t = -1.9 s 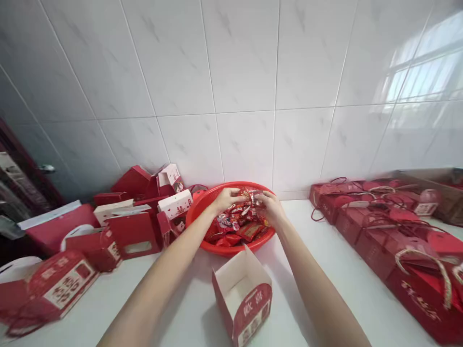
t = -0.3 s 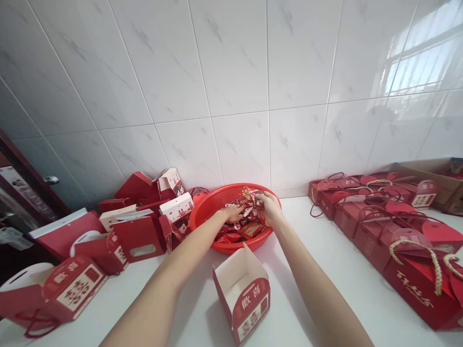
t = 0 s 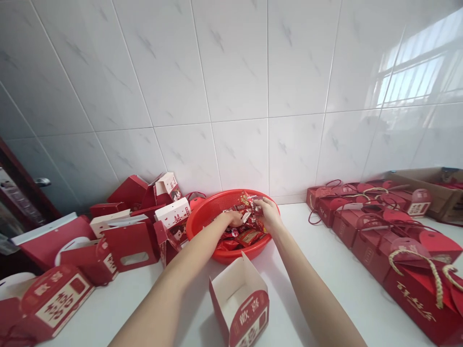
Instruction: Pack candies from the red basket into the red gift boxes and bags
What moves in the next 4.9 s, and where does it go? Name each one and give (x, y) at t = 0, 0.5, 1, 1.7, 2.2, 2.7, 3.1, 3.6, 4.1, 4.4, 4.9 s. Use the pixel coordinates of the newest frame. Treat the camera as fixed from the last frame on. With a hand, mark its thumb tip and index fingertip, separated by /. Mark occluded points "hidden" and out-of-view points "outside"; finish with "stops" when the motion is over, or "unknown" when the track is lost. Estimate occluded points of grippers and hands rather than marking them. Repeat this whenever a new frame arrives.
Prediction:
small red gift box with cream label: (239, 303) (239, 303) (239, 303) (239, 303) (242, 308) (236, 306) (236, 306) (238, 303) (240, 311) (238, 318) (245, 322)
handful of assorted wrapped candies: (248, 203) (249, 203) (250, 203) (243, 204) (237, 248) (221, 263) (221, 260) (227, 288) (234, 324) hidden hidden
small red wrapped candy: hidden hidden (238, 200) (232, 278) hidden hidden hidden hidden hidden hidden hidden
left hand: (249, 207)/(248, 204) (251, 210)/(251, 209) (242, 200)/(241, 198) (227, 263)/(232, 246) (215, 280)/(227, 262) (209, 280)/(226, 261) (210, 279)/(226, 259) (215, 274)/(226, 259) (220, 272)/(227, 257) (233, 281)/(234, 263) (229, 282)/(241, 285)
right hand: (253, 200)/(257, 202) (252, 202)/(258, 204) (253, 201)/(259, 203) (249, 198)/(247, 197) (241, 255)/(239, 266) (226, 257)/(213, 276) (220, 261)/(215, 277) (229, 254)/(218, 260) outside outside (255, 311)/(258, 308)

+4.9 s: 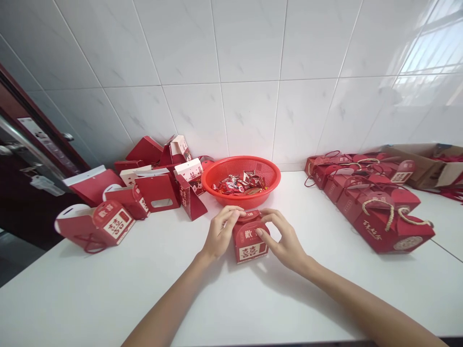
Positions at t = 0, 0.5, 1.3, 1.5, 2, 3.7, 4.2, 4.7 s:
small red gift box with cream label: (250, 237) (254, 234) (275, 230) (349, 210) (460, 225) hidden (439, 221) (439, 221)
left hand: (240, 212)/(248, 217) (248, 219)/(252, 214) (250, 227)/(261, 213) (252, 230)/(260, 217) (259, 234)/(266, 229) (88, 199)/(82, 205) unknown
right hand: (258, 228)/(260, 228) (250, 238)/(253, 216) (276, 241)/(273, 217) (363, 223)/(370, 200) (451, 215)/outside (246, 274)/(237, 271) (245, 270)/(236, 265) (257, 238)/(252, 229)

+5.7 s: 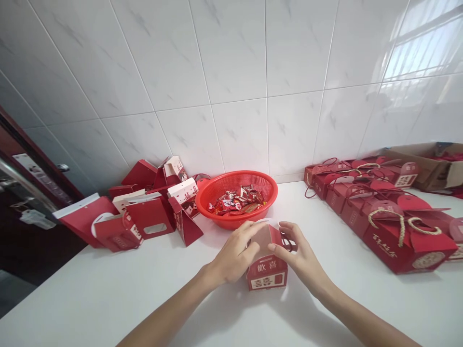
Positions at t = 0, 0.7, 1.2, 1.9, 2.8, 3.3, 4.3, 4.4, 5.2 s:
left hand: (255, 244)/(272, 222) (238, 207)/(246, 203) (236, 213)/(234, 204) (241, 209)/(243, 203) (233, 218)/(237, 200) (235, 200)/(241, 195) (291, 206)/(292, 198) (297, 212)/(301, 204) (233, 223)/(237, 221)
right hand: (270, 241)/(276, 227) (282, 230)/(273, 229) (281, 233)/(273, 230) (282, 228)/(276, 227) (279, 231)/(273, 231) (280, 230)/(273, 229) (290, 216)/(285, 208) (290, 217)/(284, 209) (287, 218)/(282, 220)

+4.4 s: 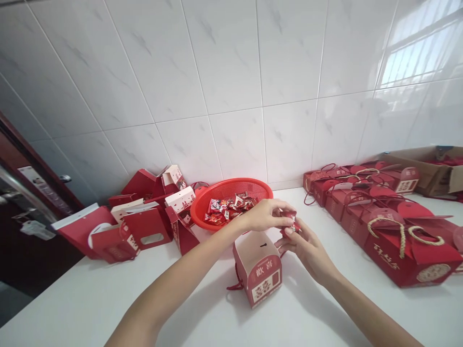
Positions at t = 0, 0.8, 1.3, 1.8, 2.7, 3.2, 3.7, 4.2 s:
red and white wrapped candy: hidden hidden (234, 200) (229, 194) (269, 203) (283, 222) (281, 226) (278, 230)
left hand: (294, 222)/(298, 213) (231, 232)/(235, 230) (240, 210)/(235, 207) (238, 198)/(231, 200) (276, 215)/(263, 222) (270, 204)/(263, 213) (243, 225)/(251, 208) (246, 209)/(244, 207)
right hand: (286, 227)/(281, 219) (283, 228)/(279, 229) (282, 230)/(283, 234) (280, 231)/(282, 238) (288, 223)/(280, 222) (290, 223)/(287, 228) (287, 226)/(284, 231) (285, 228)/(282, 233)

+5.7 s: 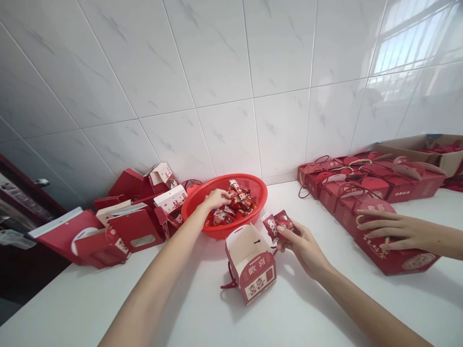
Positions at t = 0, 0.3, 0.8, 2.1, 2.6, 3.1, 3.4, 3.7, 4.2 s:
bunch of red wrapped candies: (279, 226) (279, 226) (281, 224) (279, 228) (278, 217) (245, 231) (239, 264) (239, 264) hidden
red and cream candy packet: hidden hidden (237, 197) (237, 216) hidden hidden hidden hidden hidden
left hand: (232, 204)/(232, 201) (232, 218)/(235, 212) (235, 205)/(241, 196) (239, 216)/(238, 215) (235, 240)/(238, 242) (233, 246)/(242, 244) (236, 247)/(239, 247) (234, 242)/(245, 233) (242, 237)/(246, 245)
right hand: (278, 226)/(279, 232) (277, 226)/(278, 231) (279, 224)/(280, 229) (277, 227)/(279, 232) (275, 220)/(275, 223) (241, 243)/(250, 244) (236, 237)/(239, 236) (258, 243)/(250, 243) (266, 264)/(274, 269)

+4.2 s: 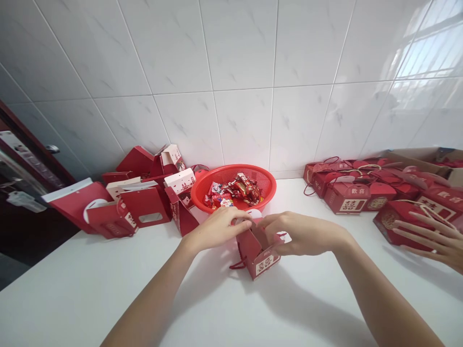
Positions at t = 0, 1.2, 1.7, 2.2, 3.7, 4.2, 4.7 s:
red gift box with red cord handles: (259, 249) (259, 250) (259, 250) (266, 247) (342, 207) (406, 215) (389, 209)
left hand: (253, 223)/(254, 231) (255, 237)/(247, 235) (257, 238)/(251, 234) (255, 239)/(257, 217) (258, 218)/(260, 212) (250, 211)/(253, 206) (253, 218)/(254, 211)
right hand: (274, 249)/(282, 255) (264, 245)/(267, 235) (264, 227)/(279, 225) (268, 210)/(266, 211) (361, 175)/(356, 172) (423, 191)/(420, 186) (384, 187)/(396, 178)

